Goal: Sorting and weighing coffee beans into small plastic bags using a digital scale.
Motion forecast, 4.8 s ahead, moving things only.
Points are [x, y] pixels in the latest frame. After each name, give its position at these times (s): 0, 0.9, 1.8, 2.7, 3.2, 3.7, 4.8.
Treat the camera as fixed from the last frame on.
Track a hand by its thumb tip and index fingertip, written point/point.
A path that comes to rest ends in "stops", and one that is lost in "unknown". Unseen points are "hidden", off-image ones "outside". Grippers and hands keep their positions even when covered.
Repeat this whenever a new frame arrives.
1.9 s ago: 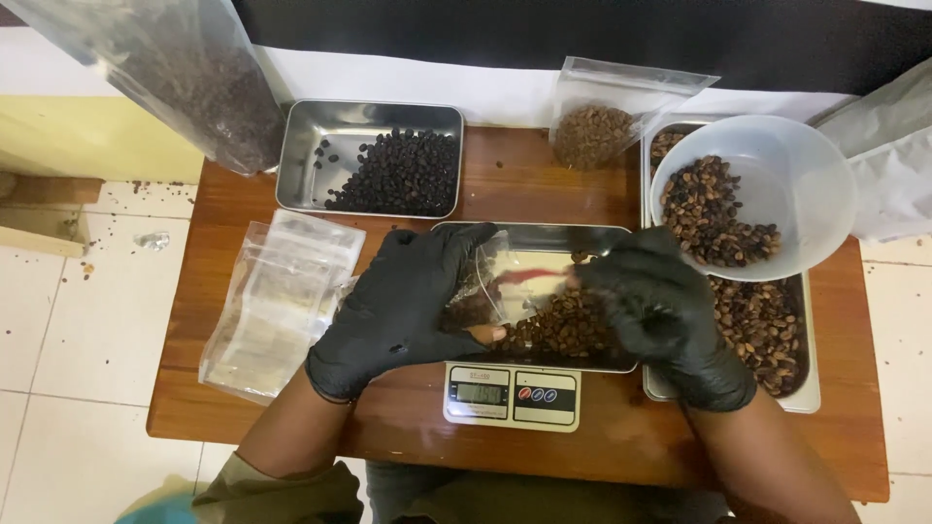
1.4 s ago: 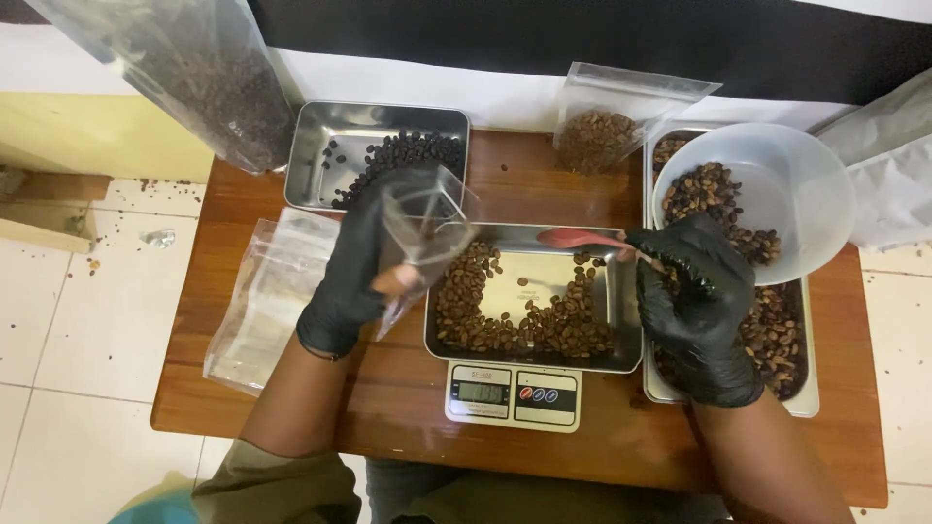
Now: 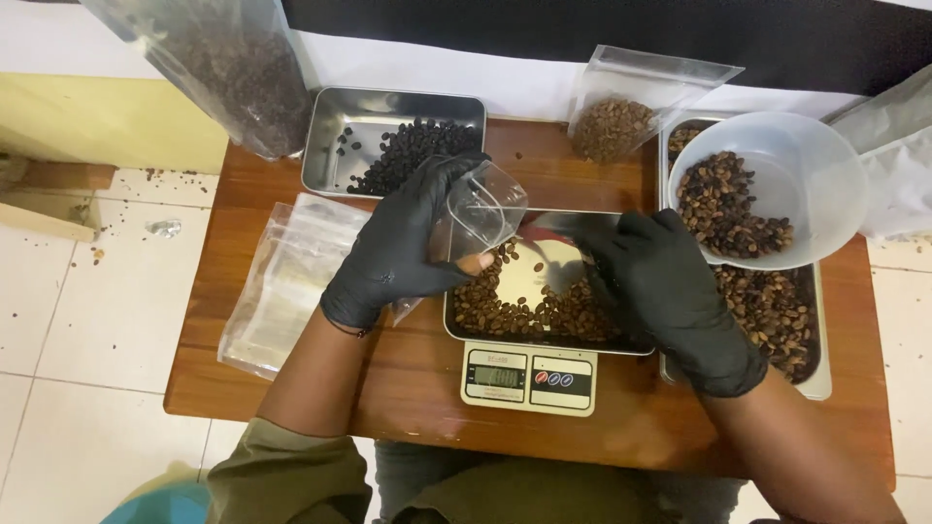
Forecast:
small clear plastic zip bag: [469, 226] [482, 247] [492, 251] stops
small red spoon: [550, 236] [559, 284] [570, 226] [555, 301] [563, 293] [580, 231] [540, 250]
left hand: [504, 263]/[483, 168] [504, 291]/[503, 184] [510, 299]/[511, 190] [514, 294]/[509, 187] [510, 299]/[508, 189] stops
right hand: [583, 268]/[578, 244] [578, 267]/[584, 278] [611, 249]/[577, 215] [587, 302]/[571, 297] [595, 280]/[583, 286] [628, 239]/[613, 226] [580, 270]/[557, 251]

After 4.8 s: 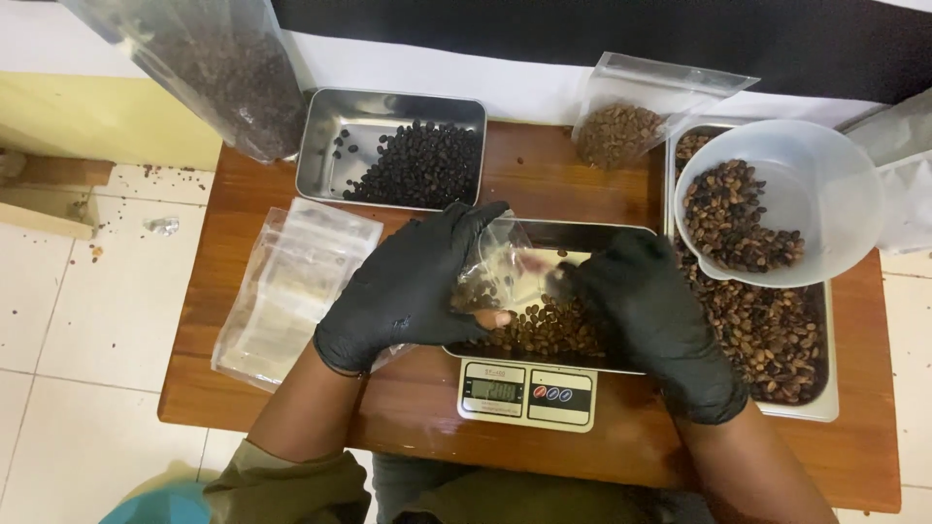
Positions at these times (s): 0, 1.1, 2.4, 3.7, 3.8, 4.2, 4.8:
small red spoon: [539, 265] [595, 245] [587, 283] [615, 278] [604, 296] [611, 309] [532, 321]
right hand: [580, 287]/[557, 267] [651, 250]/[630, 237] [631, 275]/[618, 275] [656, 277]/[634, 259] [647, 293]/[616, 276] [637, 302]/[611, 299] [562, 327]/[544, 306]

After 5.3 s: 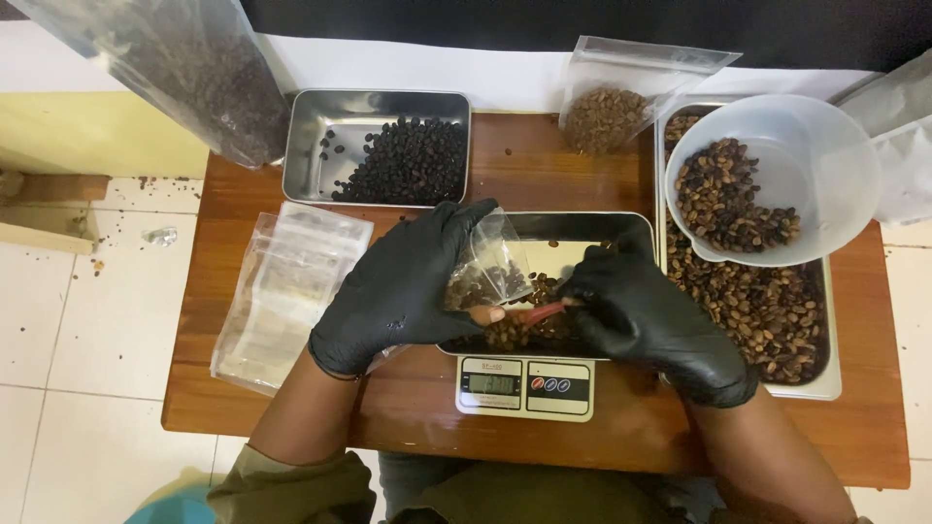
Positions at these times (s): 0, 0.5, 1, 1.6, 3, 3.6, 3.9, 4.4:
small red spoon: [539, 313] [576, 239] [539, 247] [546, 315] [578, 248] [522, 264] [511, 298] [548, 295]
right hand: [576, 306]/[572, 310] [618, 255]/[614, 255] [585, 271]/[554, 244] [578, 309]/[555, 310] [634, 246]/[623, 239] [563, 283]/[542, 269] [549, 304]/[528, 288] [599, 280]/[575, 271]

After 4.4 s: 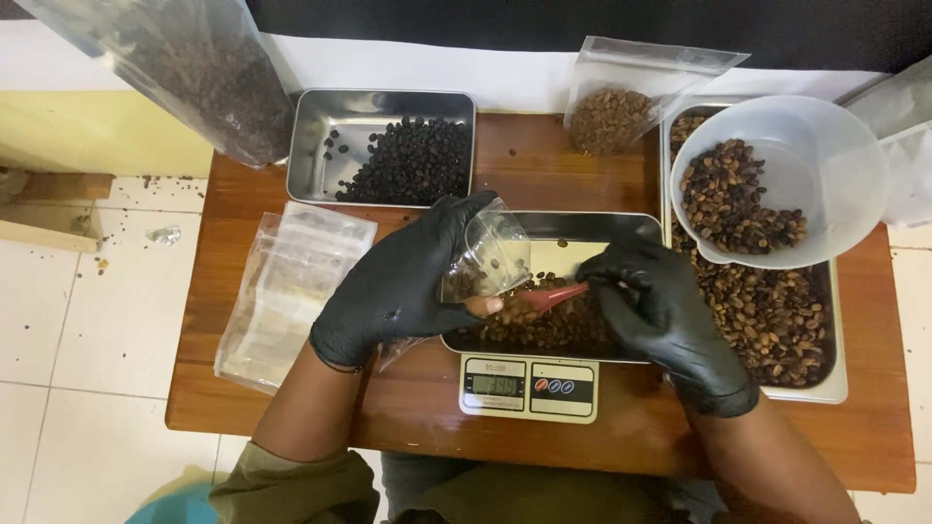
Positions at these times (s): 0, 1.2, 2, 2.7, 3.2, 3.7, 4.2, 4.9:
small red spoon: [552, 295] [539, 311] [591, 236] [555, 273] [577, 235] [582, 282] [536, 309] [529, 309]
right hand: [604, 281]/[579, 272] [587, 303]/[562, 301] [653, 239]/[623, 227] [601, 276]/[575, 260] [623, 253]/[605, 228] [618, 271]/[586, 264] [566, 313]/[571, 306] [567, 306]/[553, 306]

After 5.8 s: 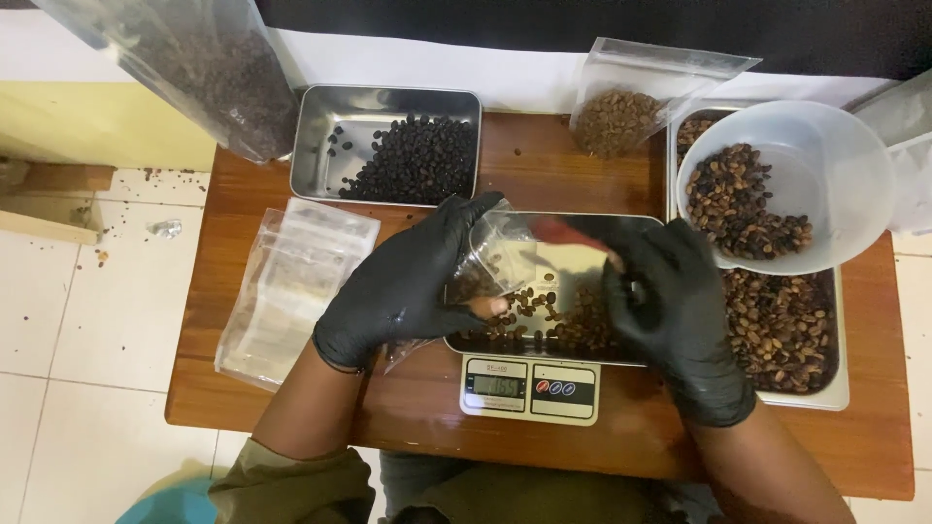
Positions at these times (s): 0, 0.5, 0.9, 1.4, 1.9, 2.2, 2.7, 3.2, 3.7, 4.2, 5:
small red spoon: [572, 236] [512, 269] [503, 306] [541, 318] [593, 286] [592, 242] [579, 243] [507, 308] [529, 322] [565, 310] [589, 244]
left hand: [506, 308]/[501, 196] [490, 283]/[490, 183] [494, 290]/[489, 186] [504, 314]/[506, 202] [505, 318]/[508, 202] [506, 319]/[508, 207] [506, 312]/[504, 199] [501, 298]/[497, 191] [506, 309]/[502, 196] stops
right hand: [617, 260]/[594, 229] [563, 287]/[537, 275] [553, 318]/[536, 300] [571, 309]/[547, 300] [652, 268]/[622, 264] [662, 251]/[637, 237] [623, 257]/[606, 225] [562, 314]/[545, 312] [575, 322]/[555, 306] [628, 284]/[595, 280] [642, 254]/[622, 229]

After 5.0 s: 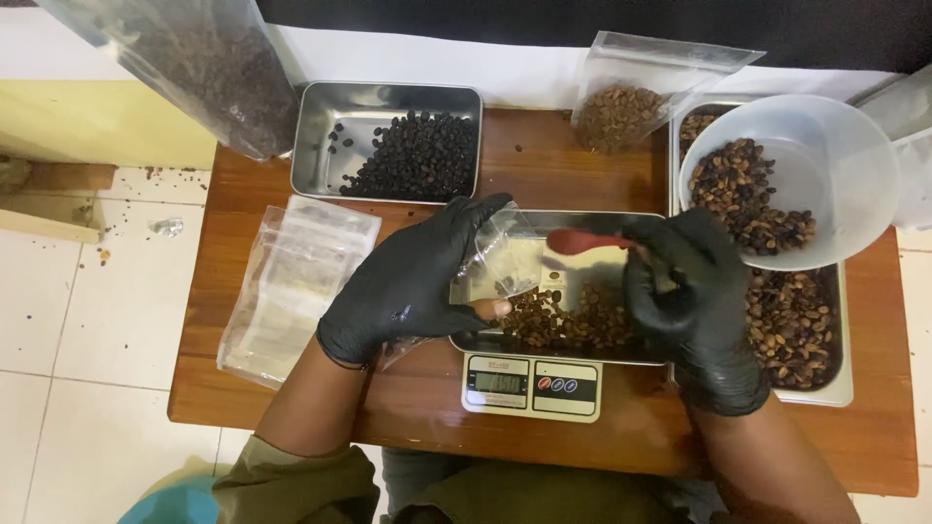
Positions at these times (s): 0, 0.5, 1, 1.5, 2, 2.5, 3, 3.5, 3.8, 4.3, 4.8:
small red spoon: [590, 240] [559, 273] [586, 257] [584, 290] [539, 310] [514, 316] [575, 282] [566, 228] [537, 248] [509, 316] [565, 309]
right hand: [643, 250]/[623, 225] [614, 276]/[587, 258] [625, 258]/[592, 229] [625, 277]/[591, 264] [571, 312]/[567, 307] [541, 326]/[522, 308] [614, 274]/[601, 264] [630, 268]/[623, 244] [579, 276]/[563, 253] [563, 329]/[551, 325] [608, 290]/[584, 283]

